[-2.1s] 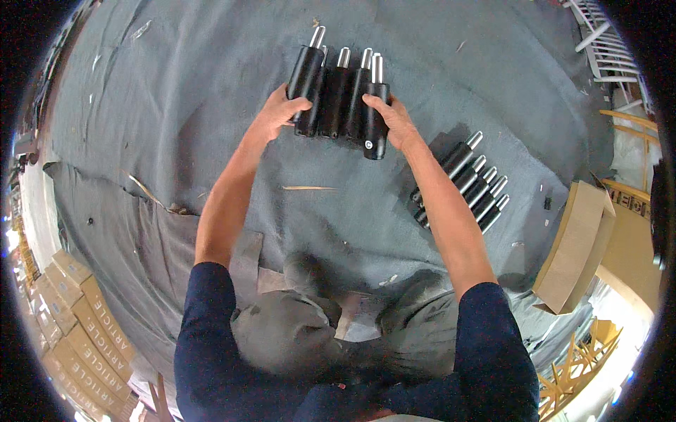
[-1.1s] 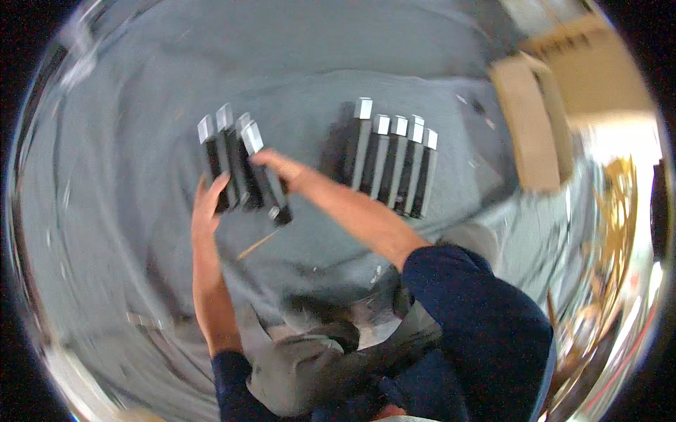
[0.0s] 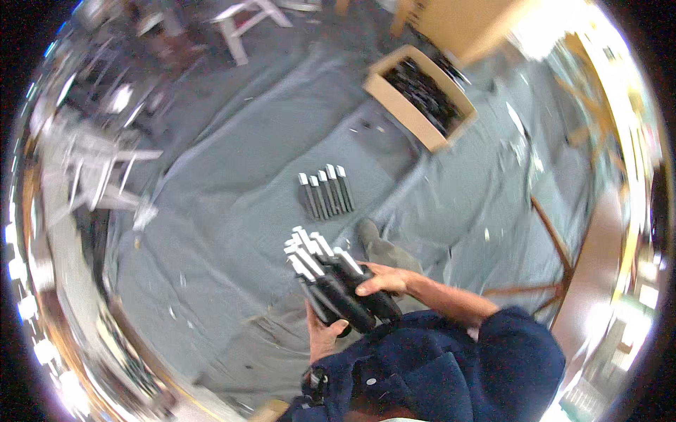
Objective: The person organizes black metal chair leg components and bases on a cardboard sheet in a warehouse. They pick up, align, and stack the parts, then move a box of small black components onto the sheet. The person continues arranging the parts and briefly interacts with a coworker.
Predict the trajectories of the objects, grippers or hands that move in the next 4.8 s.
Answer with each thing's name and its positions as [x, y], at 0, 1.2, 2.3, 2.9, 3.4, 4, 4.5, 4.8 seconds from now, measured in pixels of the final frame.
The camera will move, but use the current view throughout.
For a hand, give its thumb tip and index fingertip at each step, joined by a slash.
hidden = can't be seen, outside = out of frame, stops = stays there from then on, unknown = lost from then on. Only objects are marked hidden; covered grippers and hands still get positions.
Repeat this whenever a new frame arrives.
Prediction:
bundle of five black gas-lift cylinders: [340, 290] [95, 320] [47, 284] [43, 285] [49, 303] [67, 327] [86, 332] [90, 327]
left hand: [342, 310]/[313, 280] [95, 327]/[100, 327] [45, 287]/[50, 289] [41, 287]/[46, 290] [47, 302]/[53, 309] [65, 326]/[71, 331] [83, 331]/[89, 333] [87, 327]/[92, 328]
right hand: [354, 280]/[334, 263] [84, 309]/[98, 314] [43, 278]/[48, 282] [40, 281]/[44, 284] [47, 303]/[51, 304] [67, 330]/[70, 328] [87, 335]/[89, 331] [91, 330]/[93, 326]

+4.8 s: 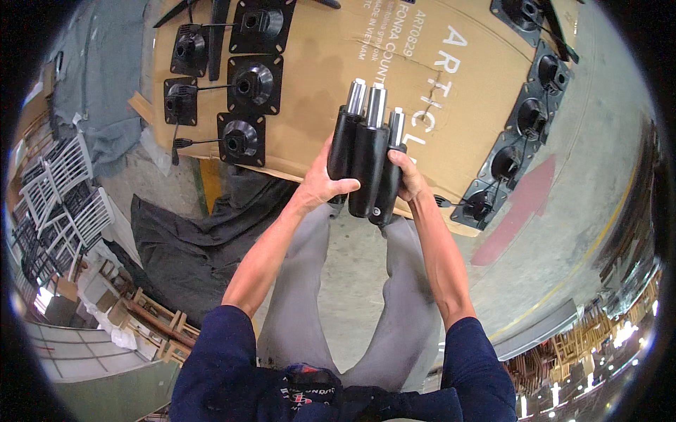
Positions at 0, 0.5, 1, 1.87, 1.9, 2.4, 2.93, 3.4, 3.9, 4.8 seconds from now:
bundle of five black gas-lift cylinders: [368, 158] [380, 103] [475, 72] [471, 47] [469, 47] [474, 47] [479, 53] [484, 50] [480, 55] [313, 25]
left hand: [361, 185]/[347, 129] [361, 133]/[361, 84] [493, 70]/[495, 53] [482, 21]/[500, 15] [480, 19]/[498, 12] [519, 80]/[533, 74] [494, 65]/[512, 54] [459, 63]/[473, 54] [271, 250]/[266, 237] [157, 307]/[163, 301]
right hand: [392, 151]/[370, 148] [401, 118]/[377, 109] [511, 91]/[489, 66] [492, 70]/[491, 83] [493, 70]/[493, 83] [484, 86]/[505, 100] [482, 84]/[498, 104] [462, 83]/[471, 92] [464, 84]/[455, 82] [205, 241]/[222, 236]

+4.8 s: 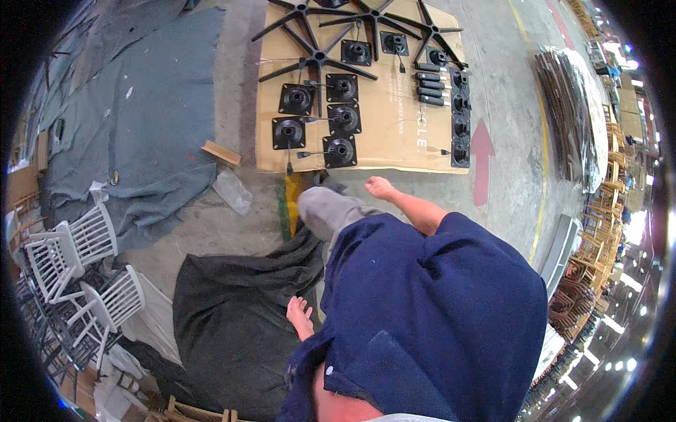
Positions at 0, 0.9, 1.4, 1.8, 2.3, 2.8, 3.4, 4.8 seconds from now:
left hand: [294, 298]/[295, 296] [157, 231]/[158, 235] [63, 155]/[66, 152] [64, 134]/[67, 132] [41, 127]/[42, 126] [38, 125]/[40, 124] unknown
right hand: [365, 186]/[369, 186] [119, 104]/[124, 104] [144, 84]/[149, 82] [95, 42]/[96, 41] [74, 65]/[77, 63] unknown

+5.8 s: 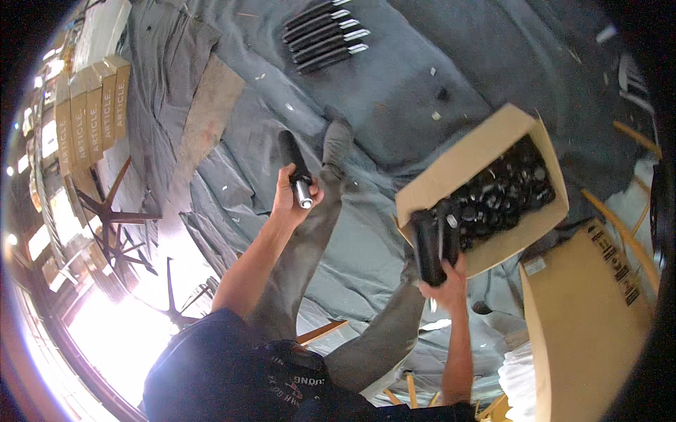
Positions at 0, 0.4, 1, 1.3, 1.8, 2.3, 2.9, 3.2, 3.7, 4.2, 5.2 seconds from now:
black gas-lift cylinder: [295, 167] [253, 131] [295, 123] [326, 112] [333, 100] [333, 100] [333, 100] [333, 100] [333, 100] hidden hidden
pair of black gas-lift cylinders: [435, 243] [319, 85] [317, 87] [329, 81] [329, 81] [329, 81] [329, 81] [329, 81] [329, 81] hidden hidden
open cardboard box of black casters: [486, 195] [486, 195] [486, 195] [486, 195] [486, 195] [477, 201] [439, 208] [439, 209] [401, 286] [68, 171] hidden
left hand: [292, 164]/[308, 175] [257, 137]/[271, 146] [300, 124]/[310, 134] [328, 105]/[339, 112] [402, 200]/[395, 190] [387, 193]/[379, 191] [348, 213]/[343, 208] [346, 216]/[344, 218] [237, 269]/[235, 265] [48, 233]/[54, 232] unknown
right hand: [424, 283]/[439, 262] [350, 109]/[347, 93] [344, 100]/[342, 86] [362, 115]/[369, 104] [488, 266]/[494, 273] [481, 246]/[478, 252] [488, 254]/[495, 259] [496, 240]/[499, 247] [502, 360]/[511, 354] unknown

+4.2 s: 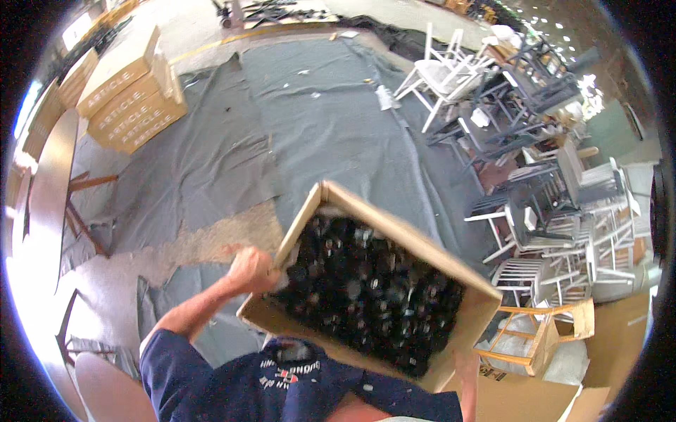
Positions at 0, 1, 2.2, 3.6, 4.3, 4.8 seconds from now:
open cardboard box of black casters: [370, 287] [282, 52] [367, 0] outside outside outside
left hand: [272, 271]/[264, 271] [225, 46]/[220, 50] outside outside outside outside
right hand: [455, 353]/[457, 353] [349, 54]/[360, 58] [395, 6]/[397, 9] outside outside outside

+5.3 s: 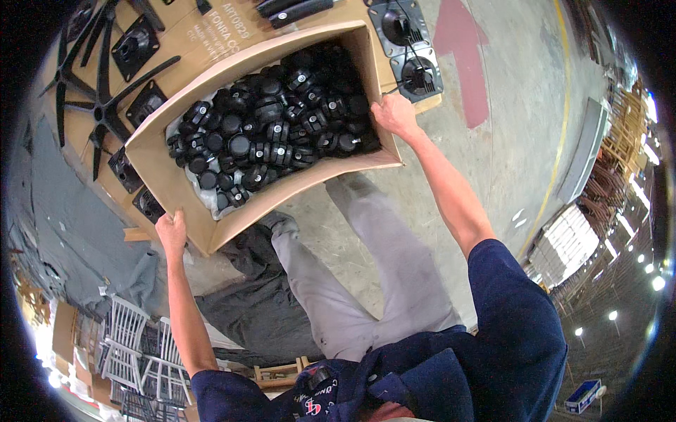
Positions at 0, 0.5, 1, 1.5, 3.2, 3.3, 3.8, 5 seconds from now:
open cardboard box of black casters: [266, 132] [273, 130] [276, 129] [275, 128] [274, 120] [274, 118] [283, 115] [276, 120]
left hand: [179, 209]/[179, 215] [182, 206]/[181, 211] [181, 208]/[183, 215] [184, 202]/[187, 205] [215, 197]/[213, 195] [215, 199]/[211, 196] [253, 281]/[248, 275] [249, 206]/[250, 207]
right hand: [375, 105]/[387, 111] [397, 103]/[391, 113] [399, 123]/[400, 116] [424, 124]/[427, 115] [404, 58]/[407, 54] [402, 60]/[405, 55] [381, 149]/[390, 126] [371, 144]/[370, 151]

